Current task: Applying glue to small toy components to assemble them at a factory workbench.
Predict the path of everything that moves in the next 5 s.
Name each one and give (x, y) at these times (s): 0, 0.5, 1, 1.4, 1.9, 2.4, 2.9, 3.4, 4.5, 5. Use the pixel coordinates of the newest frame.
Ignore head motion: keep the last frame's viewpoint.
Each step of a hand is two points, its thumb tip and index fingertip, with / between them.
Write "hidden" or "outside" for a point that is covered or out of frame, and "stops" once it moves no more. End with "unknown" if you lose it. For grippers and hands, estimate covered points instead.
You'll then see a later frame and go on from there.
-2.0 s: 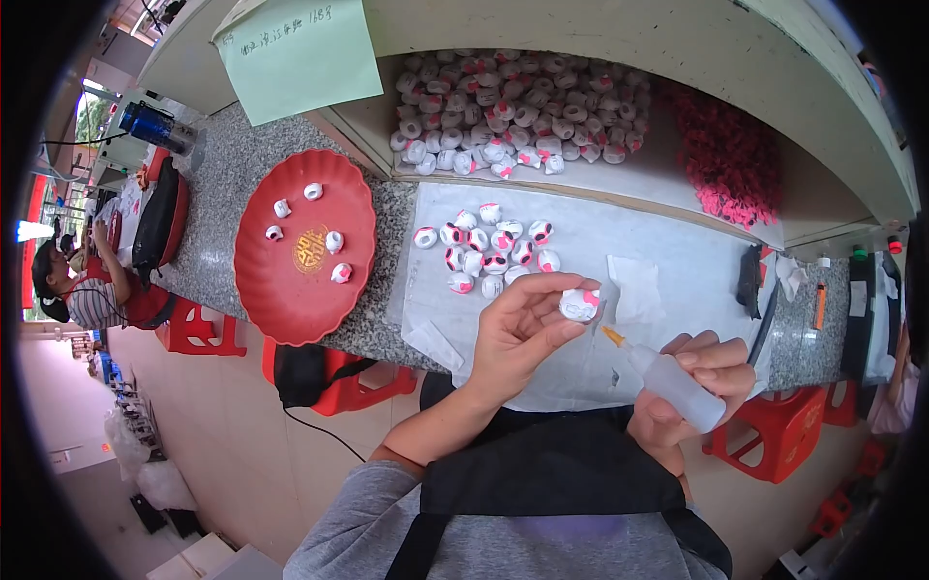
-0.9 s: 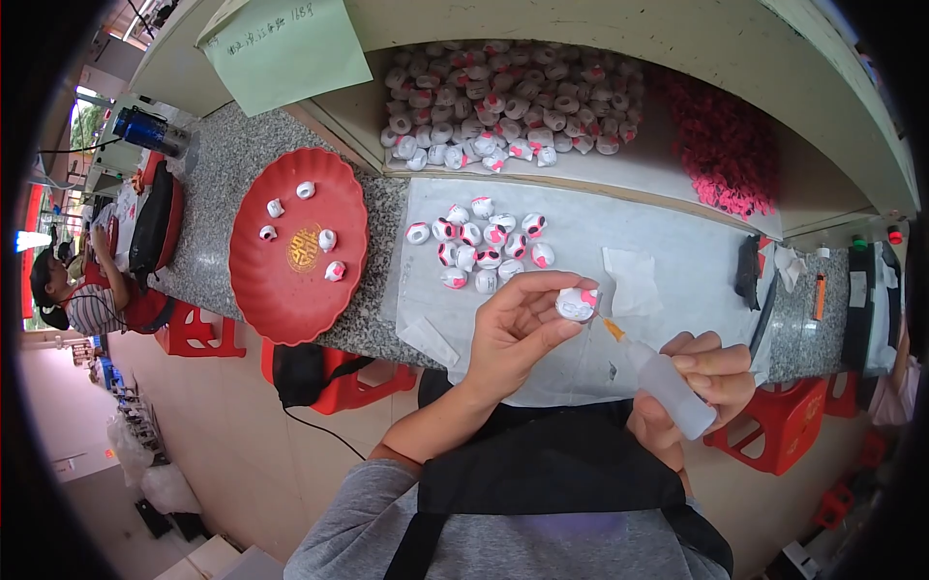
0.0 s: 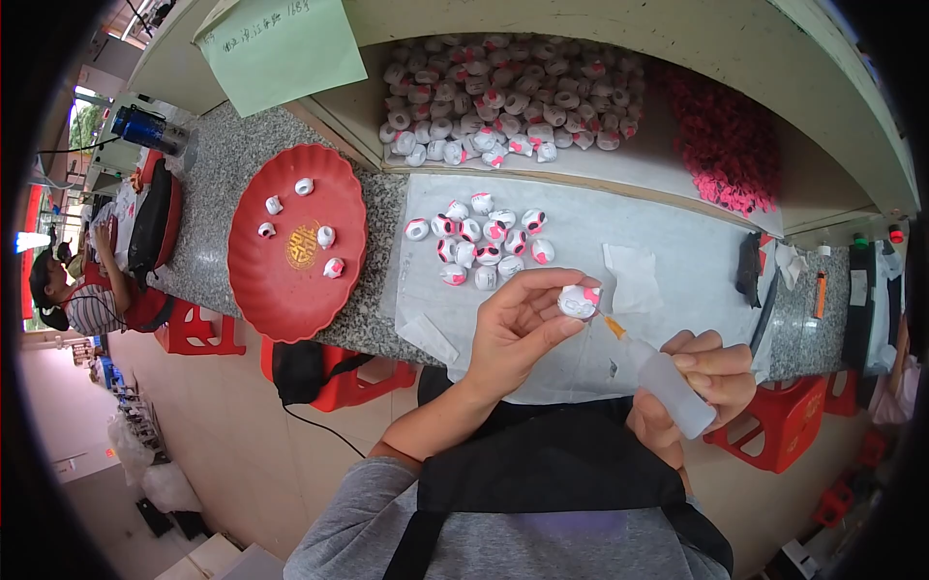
translucent glue bottle with orange nozzle: (671, 389) (673, 392) (673, 390) (675, 382) (681, 384) (670, 384) (661, 387) (698, 358) (673, 289) (672, 299)
white toy head with pink bow: (579, 300) (579, 300) (580, 300) (580, 300) (581, 298) (581, 300) (583, 301) (555, 284) (598, 286) (558, 281)
right hand: (617, 406)/(695, 381) (618, 411)/(695, 384) (644, 394)/(700, 382) (645, 394)/(699, 375) (644, 403)/(705, 375) (637, 396)/(694, 376) (632, 394)/(687, 378) (666, 363)/(718, 350) (639, 279)/(650, 275) (626, 293)/(638, 286)

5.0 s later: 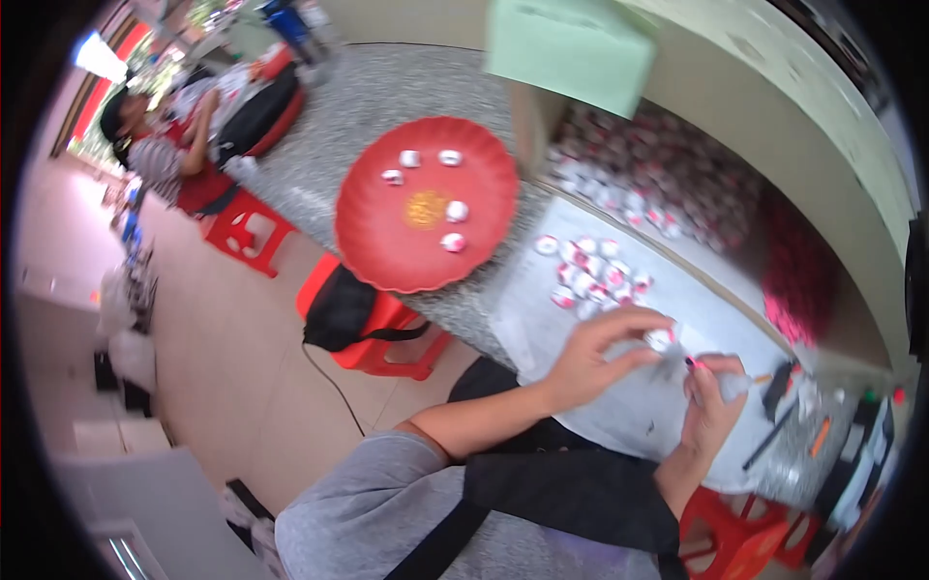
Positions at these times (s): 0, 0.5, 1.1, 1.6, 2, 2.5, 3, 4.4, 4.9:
translucent glue bottle with orange nozzle: (729, 386) (717, 387) (706, 390) (701, 395) (702, 398) (699, 394) (703, 396) (706, 387) (703, 399)
white toy head with pink bow: (659, 338) (665, 362) (660, 361) (666, 378) (665, 381) (662, 378) (669, 375) (668, 362) (670, 384)
tiny pink toy sunglasses: (692, 364) (666, 371) (661, 370) (665, 387) (665, 389) (661, 386) (667, 383) (666, 371) (666, 394)
left hand: (650, 360)/(666, 326) (651, 372)/(675, 348) (654, 375)/(663, 342) (656, 391)/(675, 364) (656, 393)/(670, 365) (653, 388)/(665, 363) (658, 388)/(675, 359) (657, 372)/(673, 346) (661, 401)/(677, 371)
right hand: (698, 368)/(708, 366) (679, 379)/(687, 372) (668, 387)/(689, 357) (657, 392)/(675, 357) (662, 394)/(674, 362) (661, 390)/(673, 359) (669, 388)/(682, 358) (677, 379)/(683, 344) (661, 397)/(676, 368)

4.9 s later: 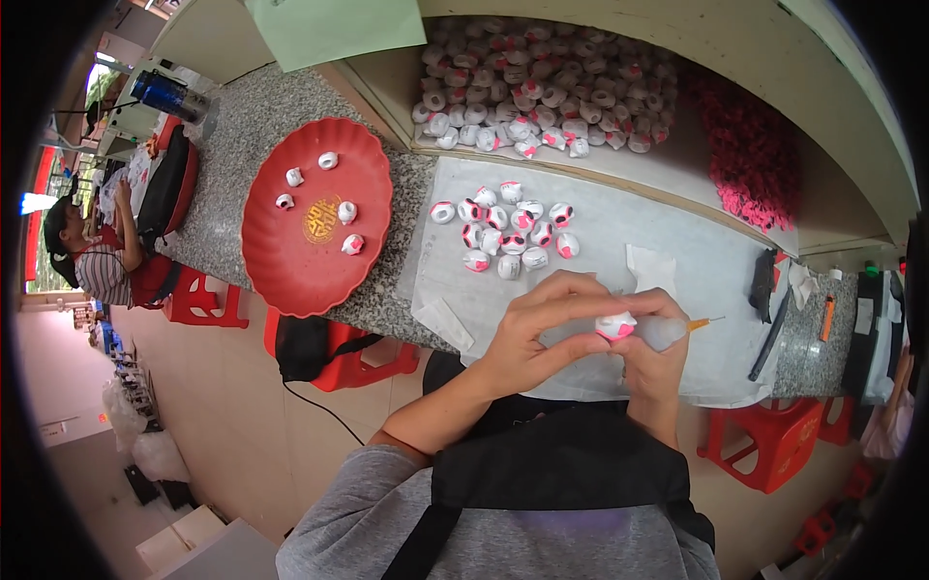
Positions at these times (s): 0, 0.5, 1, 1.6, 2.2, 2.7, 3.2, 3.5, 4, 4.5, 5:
translucent glue bottle with orange nozzle: (663, 331) (655, 330) (691, 317) (700, 326) (723, 381) (682, 406) (680, 408) stops
white toy head with pink bow: (615, 325) (612, 316) (569, 248) (519, 180) stops
white toy head with pink bow: hidden hidden hidden (647, 179) (591, 293) (593, 299) (594, 303) stops
left hand: (608, 349)/(619, 308) (605, 336)/(611, 299) (581, 235)/(585, 207) (645, 190)/(663, 166) (587, 317)/(588, 271) (590, 327)/(592, 267) (591, 334)/(591, 274) (591, 333)/(591, 274) (593, 333)/(593, 277) stops
right hand: (609, 342)/(620, 301) (606, 338)/(617, 300) (656, 312)/(663, 275) (690, 340)/(701, 297) (718, 407)/(751, 358) (653, 441)/(708, 399) (651, 442)/(705, 400) (638, 440)/(699, 405) (634, 440)/(701, 411) (648, 423)/(706, 409) (646, 423)/(704, 409)

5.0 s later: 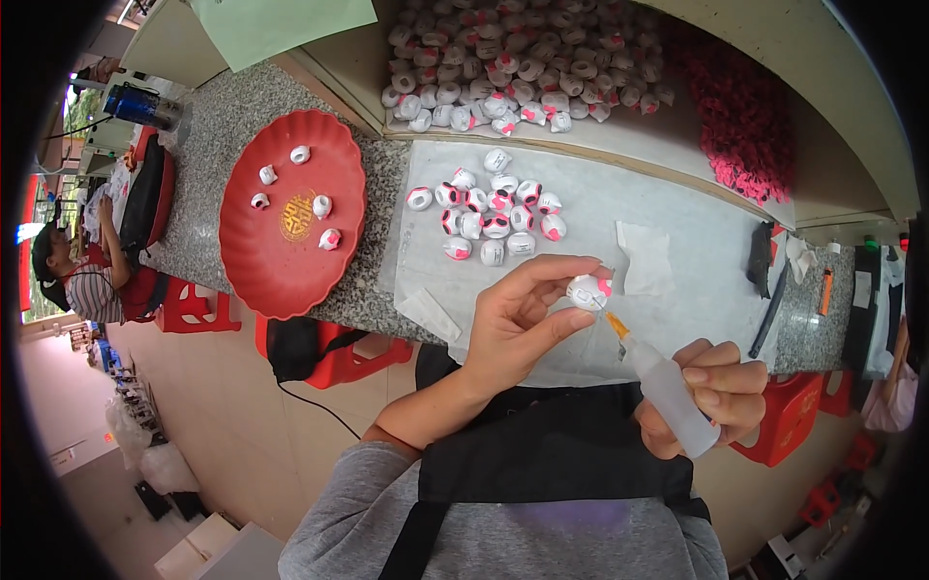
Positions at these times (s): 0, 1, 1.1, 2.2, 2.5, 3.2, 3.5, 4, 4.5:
translucent glue bottle with orange nozzle: (674, 402) (717, 361) (736, 321) (679, 248) (655, 266) (662, 285) (656, 296) (647, 312) (648, 316)
white toy head with pink bow: (589, 291) (563, 272) (549, 264) (591, 272) (573, 272) (586, 280) (582, 286) (592, 307) (592, 313)
tiny pink toy sunglasses: hidden hidden hidden (615, 249) (596, 262) (588, 294) (580, 296) (592, 320) (592, 325)
left hand: (587, 321)/(586, 260) (570, 306)/(562, 252) (558, 296)/(544, 242) (590, 298)/(581, 245) (574, 298)/(565, 246) (580, 301)/(580, 262) (581, 312)/(580, 268) (577, 327)/(585, 287) (583, 335)/(583, 307)
right hand: (645, 416)/(706, 399) (695, 356)/(739, 348) (716, 317)/(753, 314) (629, 248)/(637, 238) (604, 268)/(612, 260) (609, 297)/(617, 286) (602, 298)/(616, 286) (587, 331)/(592, 281) (592, 335)/(593, 293)

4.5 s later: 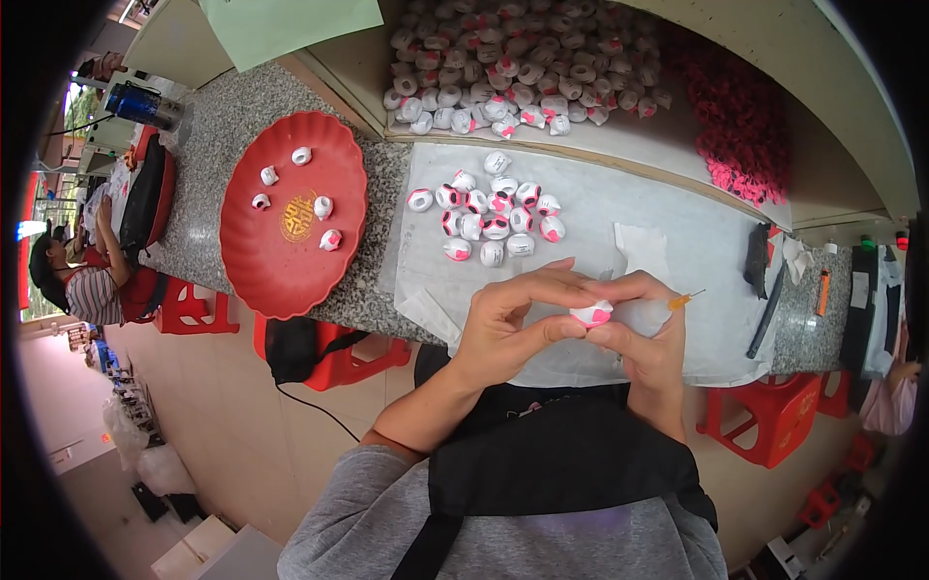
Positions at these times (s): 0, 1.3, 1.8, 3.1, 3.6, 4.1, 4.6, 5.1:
translucent glue bottle with orange nozzle: (646, 315) (650, 308) (651, 293) (675, 287) (702, 298) (684, 305) (706, 373) (674, 391)
white toy head with pink bow: (591, 312) (596, 301) (589, 286) hidden hidden (563, 193) stops
white toy head with pink bow: hidden hidden hidden hidden (659, 122) (565, 264) (575, 272) (579, 285)
tiny pink toy sunglasses: (591, 323) (595, 313) (589, 293) hidden hidden (567, 199) stops
left hand: (582, 334)/(582, 306) (583, 324)/(587, 285) (575, 301)/(583, 275) (565, 200)/(577, 166) (657, 132)/(659, 120) (572, 275)/(581, 237) (565, 294)/(569, 242) (569, 310)/(574, 252)
right hand: (591, 333)/(592, 292) (596, 319)/(596, 276) (605, 300)/(596, 270) (634, 290)/(635, 241) (687, 309)/(704, 249) (684, 328)/(693, 261) (681, 406)/(732, 353) (633, 426)/(697, 376)

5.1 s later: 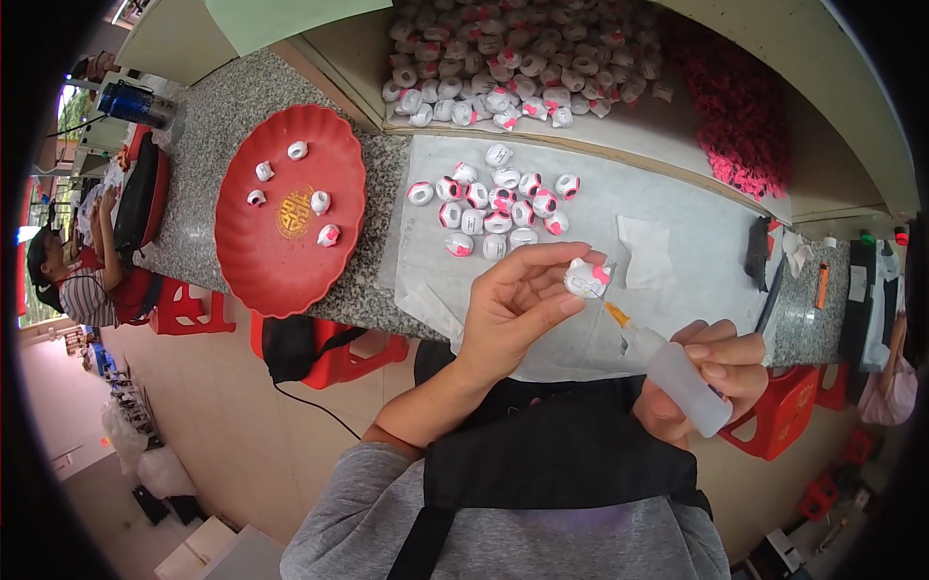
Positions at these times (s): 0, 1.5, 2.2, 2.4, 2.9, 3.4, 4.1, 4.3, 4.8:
translucent glue bottle with orange nozzle: (685, 384) (686, 389) (678, 390) (679, 390) (730, 302) (707, 152) (661, 250) (656, 255) (675, 294)
white toy head with pink bow: (586, 278) (595, 284) (599, 289) (596, 284) (556, 257) (554, 250) (590, 272) (587, 276) (581, 271)
tiny pink toy sunglasses: hidden hidden hidden hidden hidden hidden (599, 246) (602, 255) (604, 298)
left hand: (577, 304)/(580, 245) (586, 310)/(588, 255) (594, 315)/(601, 266) (589, 311)/(595, 262) (558, 289)/(548, 231) (556, 280)/(547, 225) (587, 299)/(586, 247) (584, 303)/(580, 251) (577, 298)/(573, 252)
right hand: (645, 421)/(707, 369) (647, 422)/(711, 377) (653, 405)/(701, 382) (647, 403)/(701, 381) (705, 302)/(742, 287) (709, 164)/(711, 142) (617, 258)/(617, 248) (612, 259)/(615, 250) (628, 295)/(635, 282)

